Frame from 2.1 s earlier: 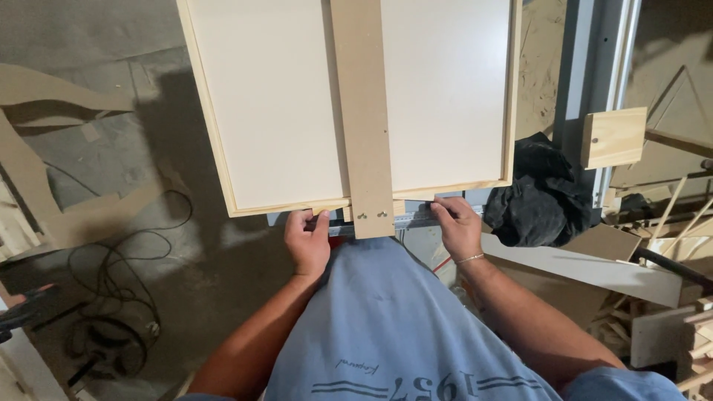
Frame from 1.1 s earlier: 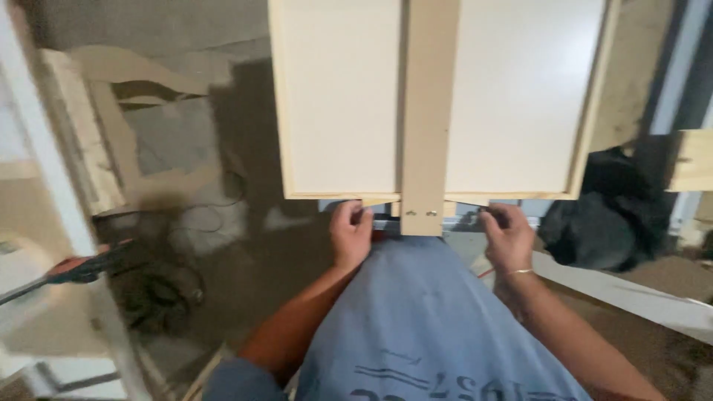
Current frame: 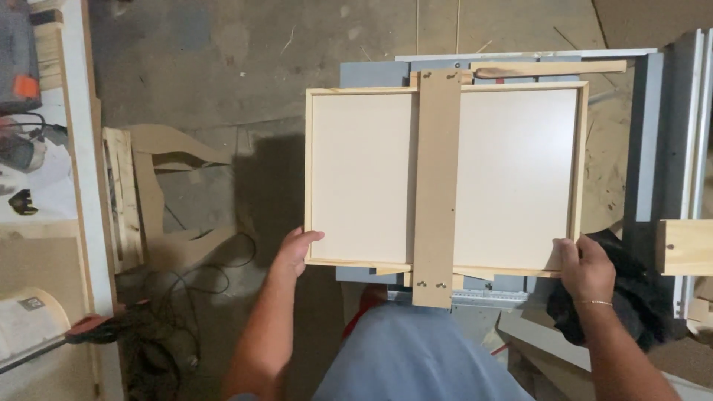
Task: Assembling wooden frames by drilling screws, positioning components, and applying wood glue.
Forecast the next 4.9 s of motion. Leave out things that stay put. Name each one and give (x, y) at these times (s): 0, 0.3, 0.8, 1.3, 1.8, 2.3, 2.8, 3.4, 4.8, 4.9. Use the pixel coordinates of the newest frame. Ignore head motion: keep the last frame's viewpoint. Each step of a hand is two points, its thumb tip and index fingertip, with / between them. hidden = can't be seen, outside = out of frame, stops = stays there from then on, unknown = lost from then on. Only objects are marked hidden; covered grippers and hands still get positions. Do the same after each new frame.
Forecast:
left hand: (323, 237)/(323, 230) (325, 236)/(323, 230) (327, 235)/(320, 230) (324, 235)/(322, 228) (344, 250)/(326, 233) (381, 269)/(368, 260) (381, 270)/(367, 261) (374, 282)/(362, 272) (420, 300)/(412, 311) (425, 295)/(418, 290)
right hand: (563, 241)/(574, 264) (565, 241)/(574, 262) (567, 242)/(571, 252) (571, 242)/(570, 237) (574, 241)/(572, 238) (576, 240)/(572, 244) (575, 240)/(569, 249) (555, 264)/(564, 257) (453, 295)/(455, 300) (461, 286)/(464, 282)

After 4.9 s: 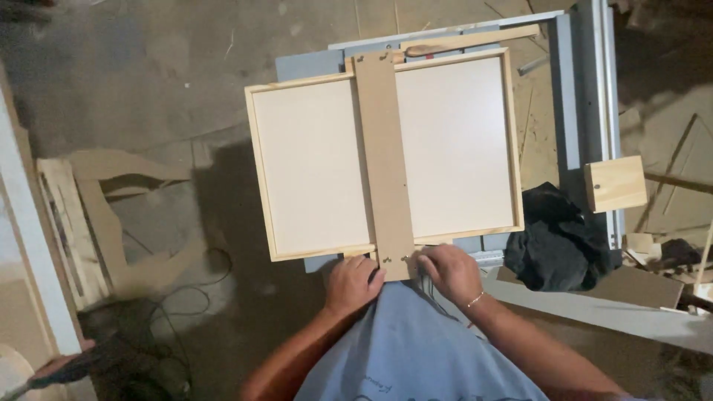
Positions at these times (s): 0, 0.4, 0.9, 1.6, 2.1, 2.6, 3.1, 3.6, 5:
small wooden wedge: (436, 242) (436, 242) (436, 242) (436, 242) (436, 242) (436, 242) (436, 242) (436, 242) (481, 256)
left hand: (386, 272)/(379, 268) (390, 229)/(385, 206) (334, 209)/(308, 179) (323, 136)/(288, 105) (321, 142)/(285, 118) (354, 274)/(347, 262) (369, 272)/(369, 257) (363, 271)/(364, 265) (344, 251)/(341, 253)
right hand: (418, 258)/(422, 254) (408, 215)/(406, 204) (488, 194)/(492, 176) (493, 107)/(495, 93) (493, 178)/(498, 154) (454, 268)/(459, 263) (408, 276)/(410, 275) (411, 280)/(412, 282) (491, 241)/(483, 236)

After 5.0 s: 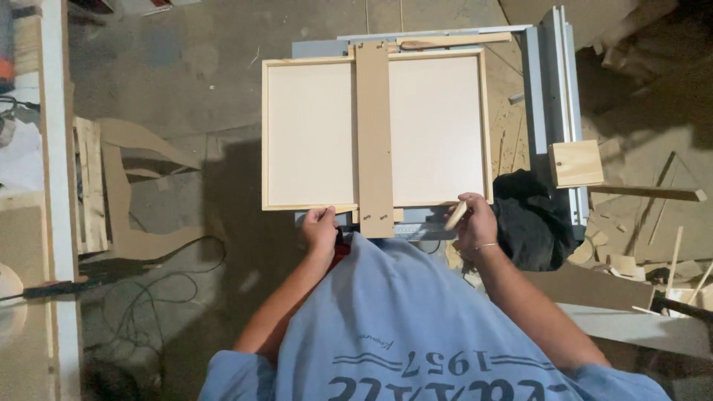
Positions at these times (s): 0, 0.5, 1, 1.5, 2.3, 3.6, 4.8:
long MDF clamping jig: (374, 139) (374, 139) (374, 139) (381, 146) (376, 125) (574, 138) (580, 135)
small wooden wedge: (456, 215) (418, 201) (425, 202) (405, 186) (384, 145) (594, 164) (590, 164)
small wooden wedge: (343, 209) (341, 210) (259, 232) (330, 206) hidden (356, 218) (473, 155)
left hand: (333, 210)/(330, 213) (331, 211)/(329, 214) (251, 223)/(250, 225) (335, 212)/(330, 203) (333, 211)/(331, 212) (359, 220)/(353, 218) (431, 205)/(416, 172)
right hand: (465, 200)/(458, 197) (422, 206)/(427, 205) (425, 213)/(434, 212) (389, 197)/(403, 184) (349, 166)/(380, 139) (574, 171)/(603, 151) (479, 171)/(478, 149)

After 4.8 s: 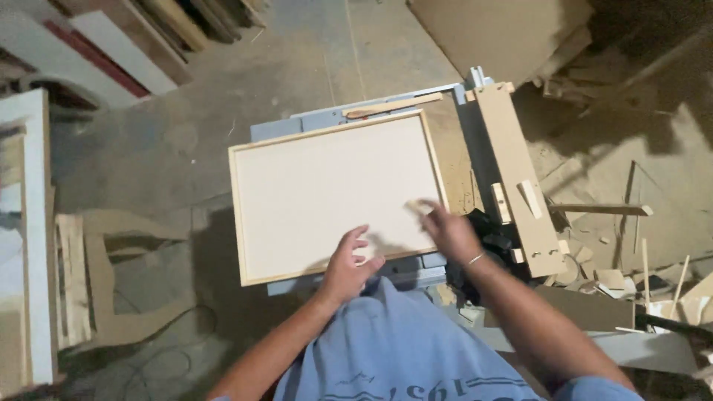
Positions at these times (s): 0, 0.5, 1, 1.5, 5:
rectangular pine frame: (338, 195) (338, 195) (338, 192) (340, 197) (187, 281)
white rectangular panel: (338, 195) (338, 195) (337, 192) (333, 194) outside
small wooden wedge: (416, 208) (525, 145) (531, 150) stops
left hand: (384, 262)/(368, 231) (318, 329)/(324, 332) (240, 253)/(229, 251) (248, 238)/(259, 236) outside
right hand: (426, 220)/(422, 200) (520, 154)/(523, 149) (483, 167)/(496, 148) (419, 230)/(436, 218) (230, 341)/(237, 336)

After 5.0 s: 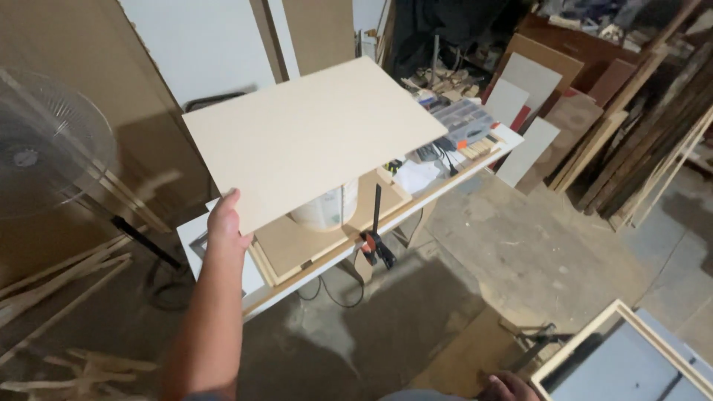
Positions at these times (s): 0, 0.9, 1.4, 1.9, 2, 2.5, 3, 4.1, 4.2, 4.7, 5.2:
rectangular pine frame: (624, 362) (624, 362) (624, 362) (624, 362) (624, 362) (624, 362) (624, 362) outside outside outside (710, 320)
white glue bottle: hidden (407, 128) (407, 130) (485, 206) (509, 251) outside outside outside outside outside (672, 315)
right hand: (491, 376)/(490, 378) (410, 155)/(409, 160) (402, 145)/(395, 146) (466, 215)/(488, 203) (491, 259)/(512, 247) outside outside outside outside outside (670, 328)/(677, 333)

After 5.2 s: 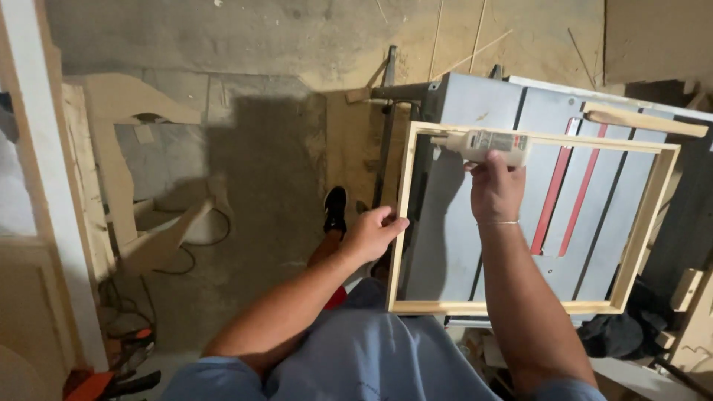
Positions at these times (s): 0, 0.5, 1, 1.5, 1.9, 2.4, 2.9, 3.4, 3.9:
white glue bottle: (487, 147) (464, 140) (461, 140) (468, 142) (484, 144) (510, 146) (547, 147) (573, 149) (603, 151)
left hand: (407, 222)/(395, 230) (402, 225)/(396, 226) (402, 223)/(396, 226) (400, 225)/(396, 225) (404, 222)/(399, 222) (402, 222)/(399, 224) (400, 222)/(398, 225) (401, 223)/(394, 232) (400, 222)/(399, 215)
right hand: (490, 147)/(499, 138) (445, 143)/(476, 131) (438, 141)/(469, 130) (449, 140)/(477, 133) (469, 142)/(494, 138) (497, 143)/(522, 140) (535, 146)/(556, 144) (564, 151)/(583, 142) (595, 151)/(616, 145)

